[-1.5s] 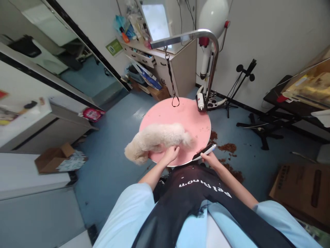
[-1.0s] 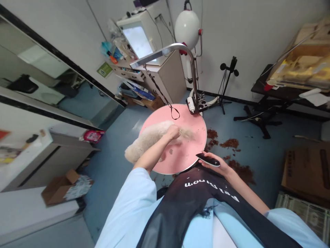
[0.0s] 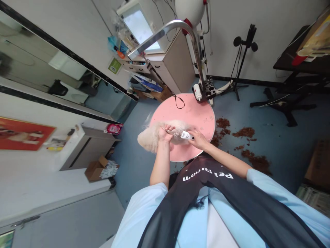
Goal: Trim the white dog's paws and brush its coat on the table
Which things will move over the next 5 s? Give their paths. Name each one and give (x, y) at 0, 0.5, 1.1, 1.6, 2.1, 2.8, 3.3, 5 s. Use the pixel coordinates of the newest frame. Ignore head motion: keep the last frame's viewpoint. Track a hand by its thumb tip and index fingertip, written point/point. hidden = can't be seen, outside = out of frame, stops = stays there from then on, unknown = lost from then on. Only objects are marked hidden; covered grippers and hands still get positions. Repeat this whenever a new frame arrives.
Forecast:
white fluffy dog: (161, 133) (158, 136) (157, 136) (156, 137) (157, 138) (158, 139) (157, 138) hidden
black and white electric trimmer: (188, 136) (186, 139) (184, 140) (182, 142) (187, 143) (186, 142) (185, 142) (181, 143)
left hand: (165, 125)/(164, 129) (163, 128)/(162, 132) (163, 128)/(161, 133) stops
right hand: (190, 140)/(187, 132) (187, 143)/(184, 135) (185, 143)/(182, 136) (184, 145)/(179, 137) (186, 147)/(183, 140) (187, 147)/(183, 139) (186, 146)/(182, 139) (181, 147)/(179, 144)

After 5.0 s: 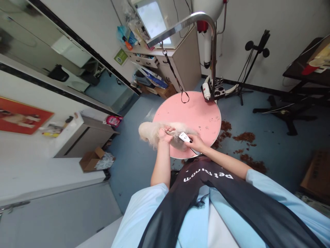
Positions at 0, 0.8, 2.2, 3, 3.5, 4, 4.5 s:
black and white electric trimmer: (186, 139) (191, 141) (191, 141) (191, 142) (192, 141) (190, 143) (193, 140)
right hand: (186, 143)/(184, 141) (189, 146)/(188, 140) (191, 145)/(187, 137) (193, 144)/(189, 137) stops

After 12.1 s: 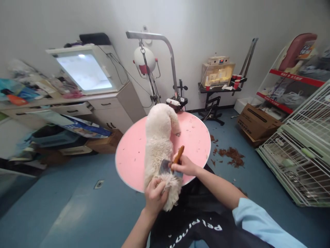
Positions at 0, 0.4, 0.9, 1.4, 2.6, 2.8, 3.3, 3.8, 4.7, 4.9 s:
wooden-handled slicker brush: (173, 161) (194, 143) (190, 153) (188, 158) (197, 149) (193, 151) (186, 157) (183, 156) (188, 144) (181, 156)
left hand: (165, 183)/(167, 187) (167, 181)/(165, 188) (177, 187)/(169, 172) (178, 185)/(170, 170) (174, 185)/(167, 172) (174, 185)/(167, 172) (169, 181)/(170, 169) (168, 180)/(172, 178) (168, 179)/(166, 168) (169, 178)/(167, 167)
right hand: (175, 151)/(180, 152) (182, 152)/(185, 154) (183, 161)/(186, 161) (185, 163)/(188, 163) (190, 153)/(192, 153) (190, 156)/(192, 155) (184, 155)/(188, 155) (184, 151)/(189, 152) (182, 153)/(185, 153) (181, 156)/(183, 156)

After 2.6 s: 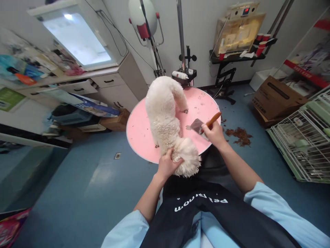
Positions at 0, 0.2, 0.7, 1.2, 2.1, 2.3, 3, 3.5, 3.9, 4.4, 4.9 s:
wooden-handled slicker brush: (205, 125) (201, 127) (193, 133) (190, 132) (195, 120) (188, 131) (198, 128) (200, 124) (192, 142) (196, 139) (206, 128)
left hand: (181, 157)/(174, 146) (181, 157)/(174, 146) (176, 153)/(177, 143) (176, 152)/(179, 151) (175, 151)/(173, 142) (176, 151)/(174, 141) (176, 150)/(173, 138) (179, 152)/(174, 140) (182, 151)/(176, 141) (183, 153)/(177, 143) (184, 153)/(177, 141)
right hand: (197, 129)/(199, 129) (197, 132)/(199, 131) (191, 131)/(195, 131) (191, 127)/(196, 129) (189, 128)/(192, 129) (188, 131)/(190, 132) (191, 130)/(194, 130) (193, 130)/(196, 131) (193, 137)/(197, 137) (197, 133)/(200, 133) (199, 133)/(203, 134)

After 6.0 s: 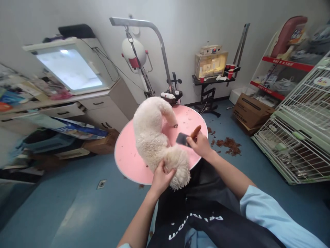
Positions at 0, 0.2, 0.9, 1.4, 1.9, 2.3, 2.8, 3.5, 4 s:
wooden-handled slicker brush: (188, 138) (182, 142) (180, 145) (190, 129) (183, 140) (192, 137) (194, 138) (196, 132) (190, 139)
left hand: (175, 167)/(169, 159) (173, 167)/(166, 157) (173, 165)/(165, 158) (175, 163)/(167, 157) (174, 165)/(165, 157) (175, 161)/(167, 154) (174, 160)/(165, 154) (176, 158)/(166, 154) (181, 161)/(171, 155)
right hand: (183, 143)/(187, 143) (181, 145)/(185, 145) (179, 142)/(182, 141) (185, 136)/(187, 138) (184, 142)/(186, 142) (187, 142)/(188, 142) (191, 139)/(192, 141) (191, 134)/(192, 136) (190, 137)/(191, 138)

